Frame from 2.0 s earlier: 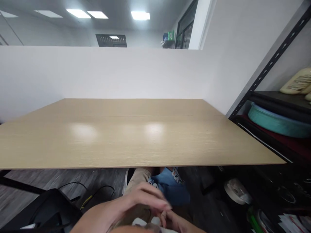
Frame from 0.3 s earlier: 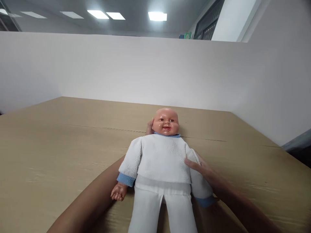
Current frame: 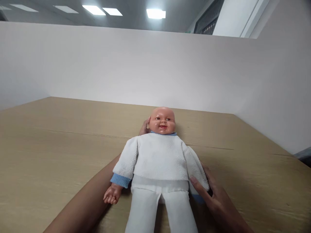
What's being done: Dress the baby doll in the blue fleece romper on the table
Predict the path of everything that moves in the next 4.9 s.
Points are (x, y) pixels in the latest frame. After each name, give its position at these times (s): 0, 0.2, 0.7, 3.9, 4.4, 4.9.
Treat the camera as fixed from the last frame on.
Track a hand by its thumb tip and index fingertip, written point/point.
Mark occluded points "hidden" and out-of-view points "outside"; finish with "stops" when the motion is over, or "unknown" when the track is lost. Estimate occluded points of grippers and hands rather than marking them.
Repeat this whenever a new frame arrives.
baby doll in white outfit: (160, 175) (160, 168) (162, 166) (159, 165) stops
left hand: (150, 116)/(163, 117) (152, 117)/(162, 122) (155, 120)/(163, 122) outside outside unknown
right hand: (192, 176)/(193, 159) (193, 179)/(197, 158) (191, 183)/(196, 159) outside outside unknown

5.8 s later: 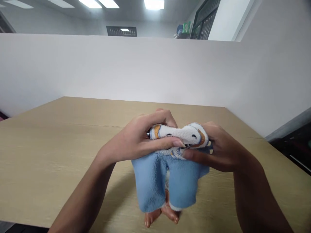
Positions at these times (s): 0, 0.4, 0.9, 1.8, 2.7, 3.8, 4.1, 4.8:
blue fleece romper: (170, 165) (170, 157) (168, 154) (166, 157) (170, 157) (161, 196) (159, 191) (157, 199)
left hand: (182, 145)/(172, 136) (169, 131)/(165, 127) (160, 139)/(161, 134) (159, 133)/(159, 132) (150, 151)/(155, 144) (156, 197)/(153, 193) (150, 183)/(150, 182) (146, 196)/(147, 186)
right hand: (179, 157)/(186, 147) (187, 155)/(186, 148) (192, 146)/(185, 137) unknown

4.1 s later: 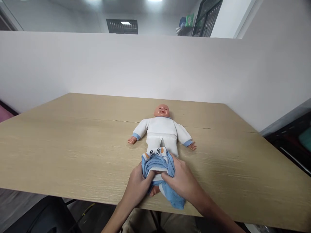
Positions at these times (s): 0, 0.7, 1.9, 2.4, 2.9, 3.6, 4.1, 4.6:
blue fleece romper: (162, 173) (160, 178) (161, 161) (162, 165) (164, 164) (166, 165) (168, 163) (171, 163)
left hand: (155, 166)/(154, 167) (151, 176)/(151, 170) (147, 156)/(148, 145) (144, 154)/(146, 144) (164, 150)/(163, 145) (163, 157)/(172, 150) (166, 152)/(165, 154) (170, 145)/(169, 149)
right hand: (165, 172)/(162, 159) (165, 174)/(161, 168) (161, 168)/(159, 149) (168, 157)/(164, 150) (171, 154)/(168, 151) (175, 162)/(169, 160) (180, 164)/(171, 162) (180, 157)/(171, 160)

